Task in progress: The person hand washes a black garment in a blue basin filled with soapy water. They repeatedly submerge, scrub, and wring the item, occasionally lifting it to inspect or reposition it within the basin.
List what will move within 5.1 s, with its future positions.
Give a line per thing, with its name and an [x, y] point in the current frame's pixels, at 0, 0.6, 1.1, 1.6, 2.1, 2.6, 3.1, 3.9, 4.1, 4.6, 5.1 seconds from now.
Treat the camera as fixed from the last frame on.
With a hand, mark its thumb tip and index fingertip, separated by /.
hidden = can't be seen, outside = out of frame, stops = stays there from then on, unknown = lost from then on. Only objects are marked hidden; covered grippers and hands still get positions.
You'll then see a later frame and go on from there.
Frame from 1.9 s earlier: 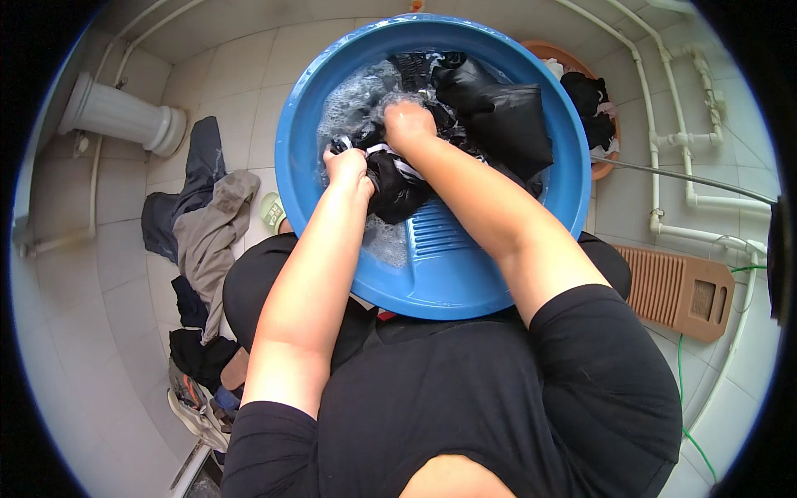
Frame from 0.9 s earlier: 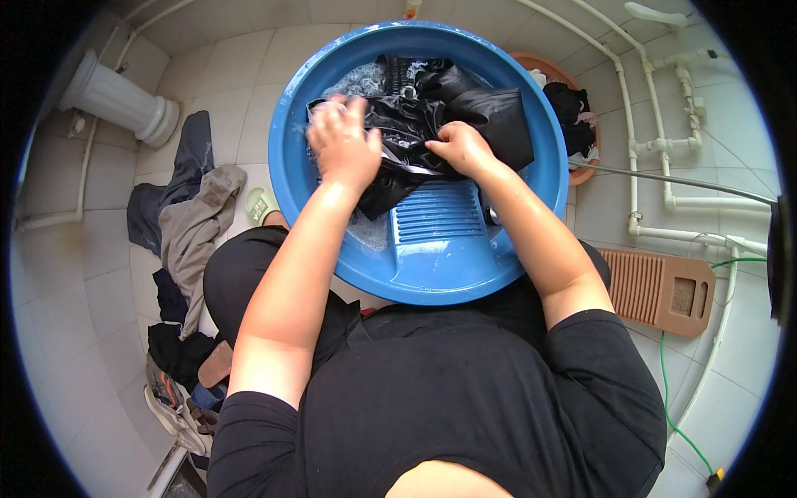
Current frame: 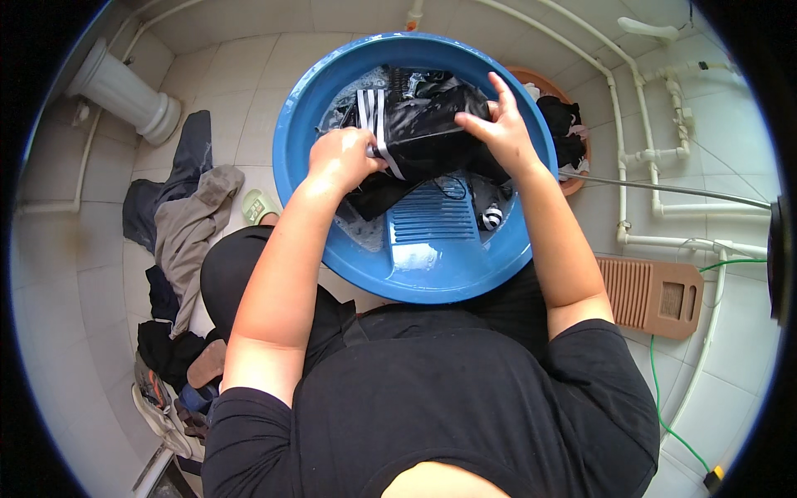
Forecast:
black garment with white stripes: [417, 134] [404, 140] [404, 143] [424, 135] [403, 141] [408, 132] [416, 135] [398, 152] [398, 154] [405, 143] [413, 143]
left hand: [379, 167]/[371, 150] [365, 132]/[319, 121] [360, 117]/[350, 115] [373, 117]/[389, 122] [316, 123]/[339, 122] [332, 119]/[348, 117] [367, 127]/[381, 136] [329, 136]/[343, 132] [337, 143]/[347, 136] [347, 121]/[358, 130] [338, 127]/[356, 131]
right hand: [461, 118]/[483, 85] [360, 113]/[370, 90] [365, 108]/[372, 102] [386, 114]/[383, 126] [386, 92]/[390, 108] [353, 120]/[361, 115] [377, 134]/[381, 143] [367, 103]/[374, 105] [368, 133]/[372, 119] [339, 163]/[347, 161] [346, 143]/[355, 150]

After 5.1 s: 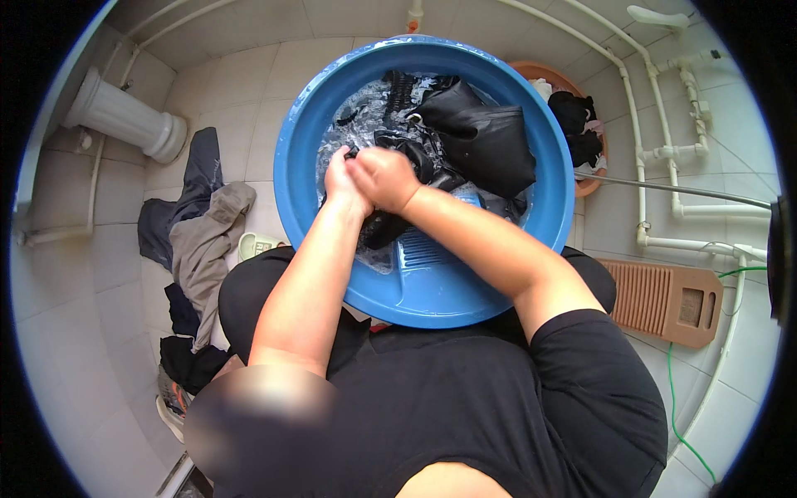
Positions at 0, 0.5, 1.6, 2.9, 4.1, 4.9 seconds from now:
black garment with white stripes: [421, 159] [407, 166] [429, 184] [415, 177] [418, 172] [420, 161]
left hand: [342, 146]/[362, 148] [334, 145]/[352, 141] [403, 187]/[375, 163] [372, 155]/[334, 143] [346, 143]/[363, 148] [359, 142]/[376, 148]
right hand: [350, 165]/[361, 170] [383, 138]/[396, 131] [445, 165]/[459, 168] [379, 152]/[377, 138] [378, 124]/[388, 130] [347, 212]/[363, 202]

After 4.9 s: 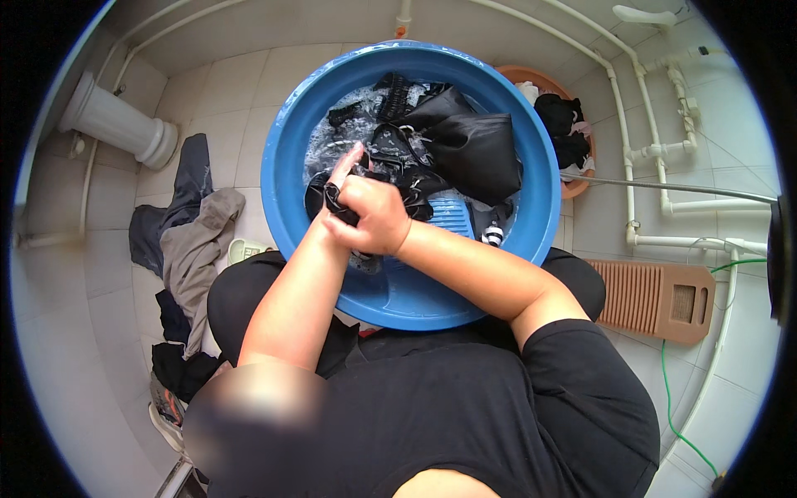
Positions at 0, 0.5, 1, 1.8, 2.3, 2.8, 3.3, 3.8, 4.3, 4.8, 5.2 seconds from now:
black garment with white stripes: [405, 164] [413, 172] [413, 205] [385, 179] [392, 181] [408, 177] [394, 178] [392, 178] [398, 175] [397, 181] [393, 181]
left hand: [345, 146]/[361, 152] [369, 156]/[381, 169] [391, 207]/[373, 197] [307, 143]/[330, 135] [333, 156]/[345, 151] [362, 157]/[374, 156] [321, 152]/[340, 148] [331, 142]/[324, 143] [355, 152]/[372, 157] [373, 154]/[384, 157] [319, 147]/[336, 146]
right hand: [332, 215]/[348, 205] [378, 166]/[387, 178] [414, 193]/[428, 187] [404, 128]/[396, 117] [350, 148]/[361, 142] [363, 165]/[375, 174] [375, 122]/[383, 127] [351, 152]/[356, 142] [357, 161]/[368, 170] [365, 125]/[379, 129] [361, 153]/[373, 144]

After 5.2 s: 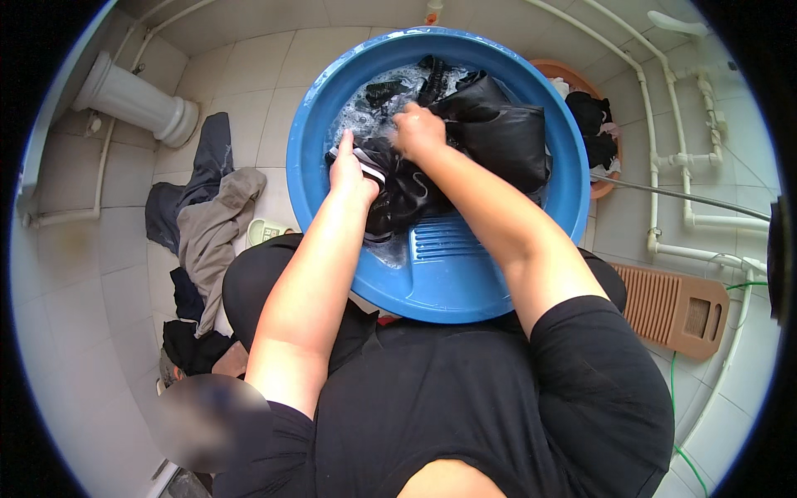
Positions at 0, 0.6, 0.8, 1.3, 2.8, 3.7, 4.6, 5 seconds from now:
black garment with white stripes: [421, 168] [437, 170] [447, 199] [440, 190] [428, 165] [424, 163] [438, 165] [450, 202]
left hand: [346, 129]/[364, 130] [458, 225]/[449, 225] [437, 216]/[418, 228] [384, 156]/[383, 157] [361, 122]/[388, 127] [348, 144]/[372, 131] [404, 161]/[423, 154] [434, 219]/[429, 216]
right hand: [390, 138]/[402, 129] [461, 141]/[460, 155] [466, 187]/[482, 194] [501, 142]/[504, 143] [374, 149]/[382, 149] [392, 115]/[402, 113] [425, 138]/[436, 143] [470, 202]/[492, 209]

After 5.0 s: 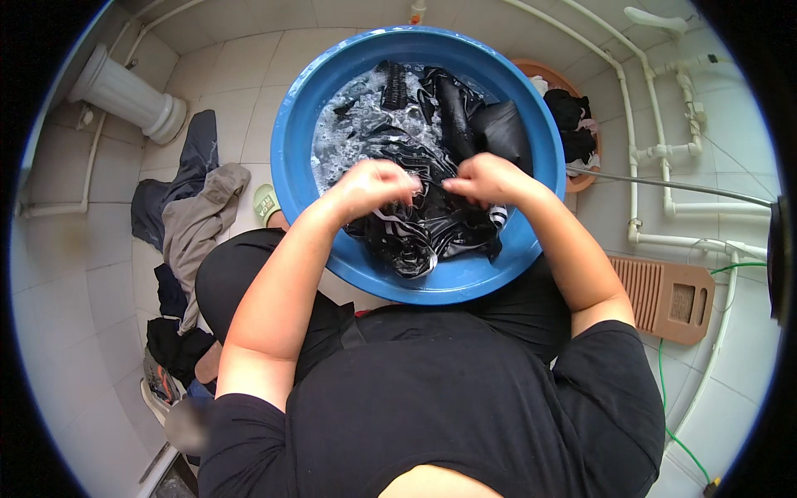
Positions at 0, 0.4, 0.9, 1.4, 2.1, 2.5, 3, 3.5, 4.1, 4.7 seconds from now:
black garment with white stripes: [426, 187] [416, 181] [422, 179] [431, 165] [429, 171] [445, 167] [432, 186] [456, 179] [441, 186] [446, 185]
left hand: [409, 201]/[405, 200] [375, 188]/[366, 176] [392, 190]/[387, 184] [361, 134]/[369, 146] [407, 177]/[403, 136] [384, 232]/[383, 219] [405, 206]/[411, 163] [407, 149]/[403, 142] [380, 122]/[411, 123] [405, 139]/[410, 161]
right hand: [446, 187]/[468, 194] [417, 139]/[424, 137] [456, 173]/[456, 159] [345, 202]/[365, 201] [492, 145]/[489, 141] [531, 147]/[526, 150] [478, 210]/[478, 186] [521, 137]/[507, 135] [474, 160]/[463, 139] [403, 209]/[409, 210]

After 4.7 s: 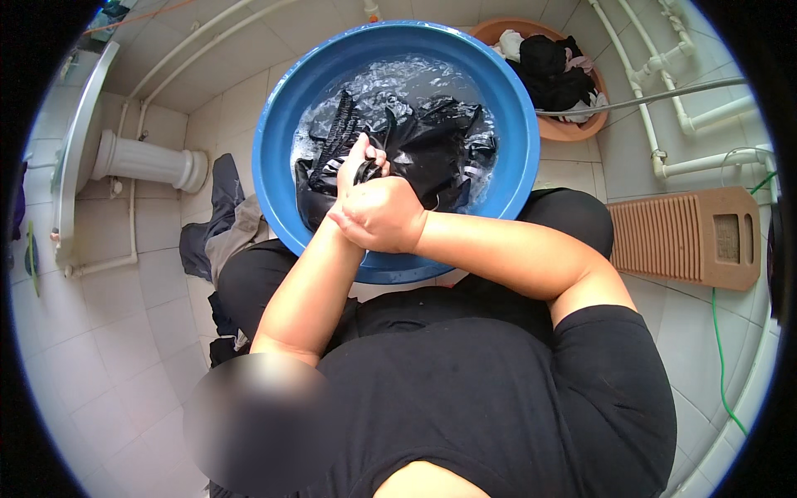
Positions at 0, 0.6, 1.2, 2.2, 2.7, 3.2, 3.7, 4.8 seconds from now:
black garment with white stripes: [396, 164] [390, 175] [371, 169] [392, 173] [370, 176] [388, 166] [388, 185] [371, 182]
left hand: [356, 135]/[363, 153] [357, 144]/[377, 145] [296, 139]/[325, 125] [351, 141]/[380, 138] [318, 154]/[336, 133] [339, 149]/[359, 145] [353, 150]/[385, 155] [329, 127]/[358, 127]
right hand: [343, 198]/[356, 197] [358, 161]/[371, 171] [401, 149]/[403, 133] [349, 162]/[362, 170] [376, 141]/[378, 137] [338, 224]/[341, 201] [359, 161]/[373, 153] [346, 181]/[345, 162]

